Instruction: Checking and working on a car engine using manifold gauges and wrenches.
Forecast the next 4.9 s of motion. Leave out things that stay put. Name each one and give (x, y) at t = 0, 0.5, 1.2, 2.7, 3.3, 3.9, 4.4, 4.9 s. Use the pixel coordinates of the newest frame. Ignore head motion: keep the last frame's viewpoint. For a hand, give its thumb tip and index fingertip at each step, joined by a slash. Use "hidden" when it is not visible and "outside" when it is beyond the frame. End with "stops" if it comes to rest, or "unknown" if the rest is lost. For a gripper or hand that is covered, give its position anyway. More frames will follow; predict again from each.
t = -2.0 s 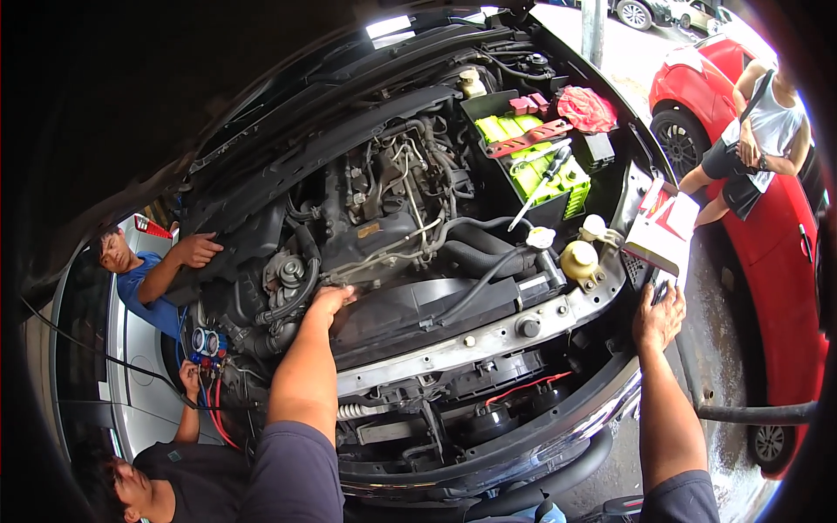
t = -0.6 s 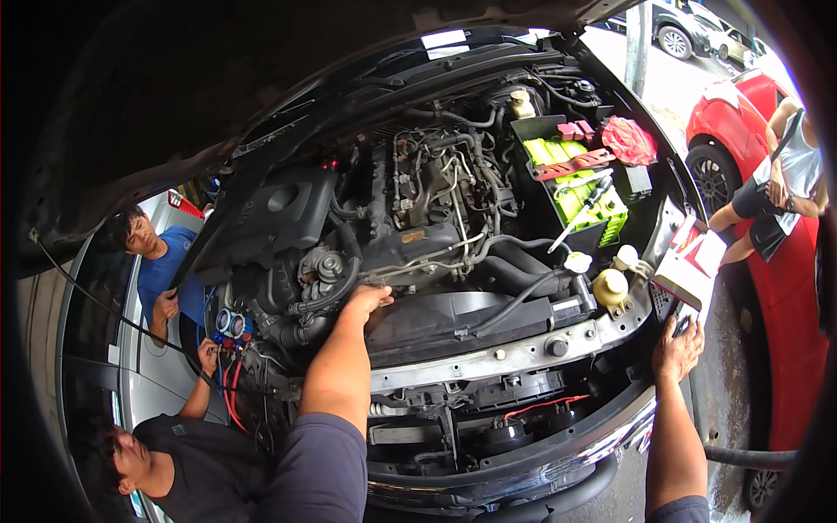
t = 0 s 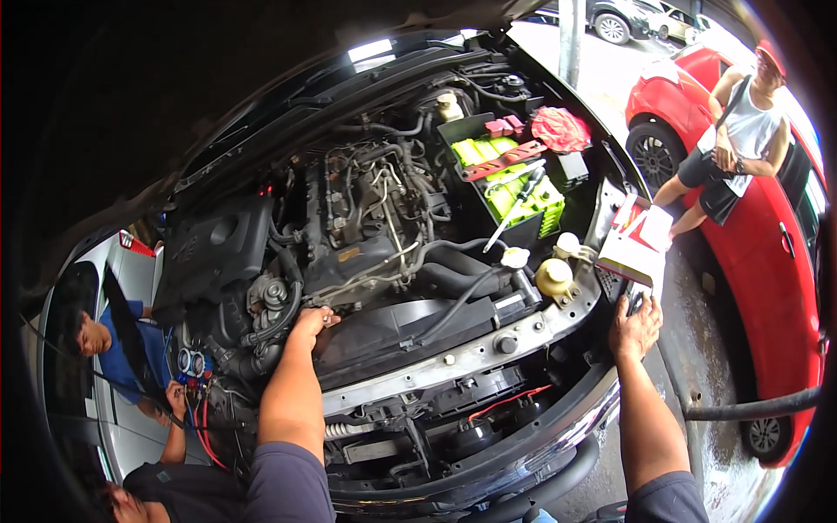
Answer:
left hand: (329, 305)/(334, 309) (330, 307)/(335, 315) (449, 278)/(447, 267) (515, 274)/(514, 262) (376, 301)/(373, 300) (375, 289)/(381, 295) (366, 282)/(369, 290) (367, 268)/(373, 273)

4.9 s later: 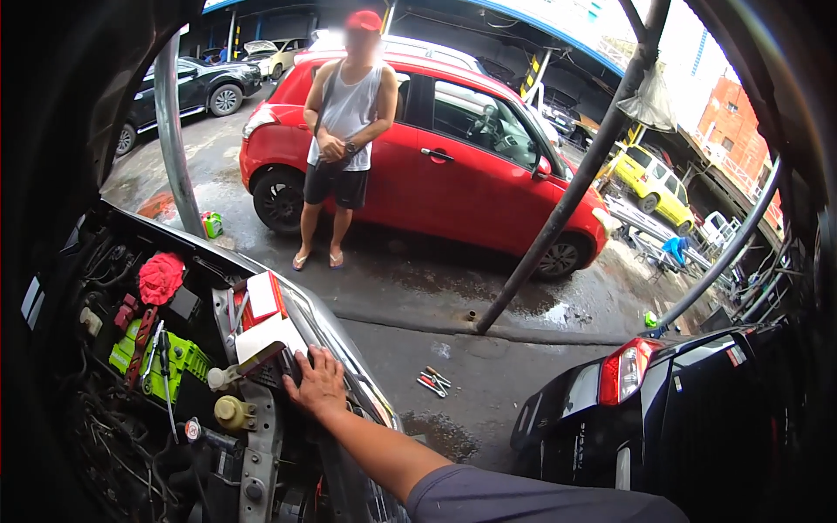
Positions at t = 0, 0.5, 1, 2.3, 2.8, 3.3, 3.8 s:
left hand: (160, 508)/(167, 509) (159, 497)/(166, 498) (159, 496)/(166, 497) (157, 512)/(165, 512) outside stops

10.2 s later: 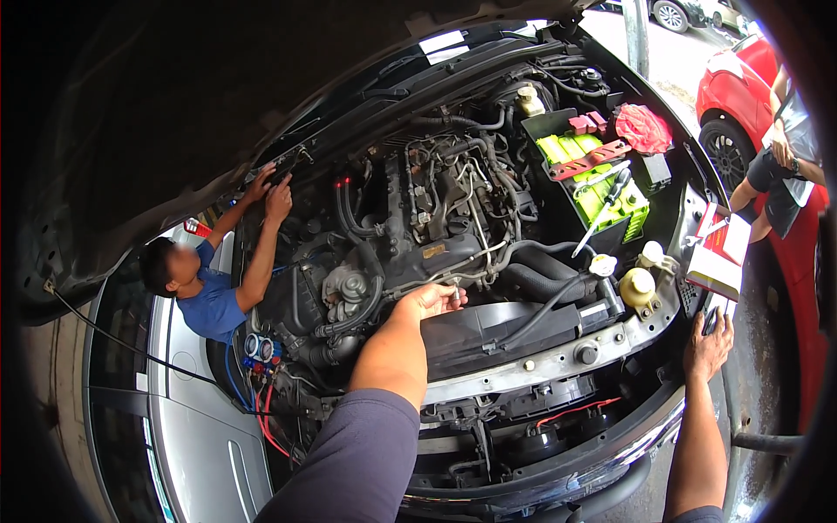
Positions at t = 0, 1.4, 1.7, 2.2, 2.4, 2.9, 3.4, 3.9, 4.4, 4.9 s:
left hand: (457, 284)/(463, 289) (456, 287)/(460, 291) (458, 285)/(462, 292) (465, 294)/(467, 303) (457, 293)/(455, 302) (701, 240)/(692, 239) (717, 244)/(716, 242) (721, 278)/(721, 254) (493, 472)/(494, 452) (312, 438)/(290, 430)

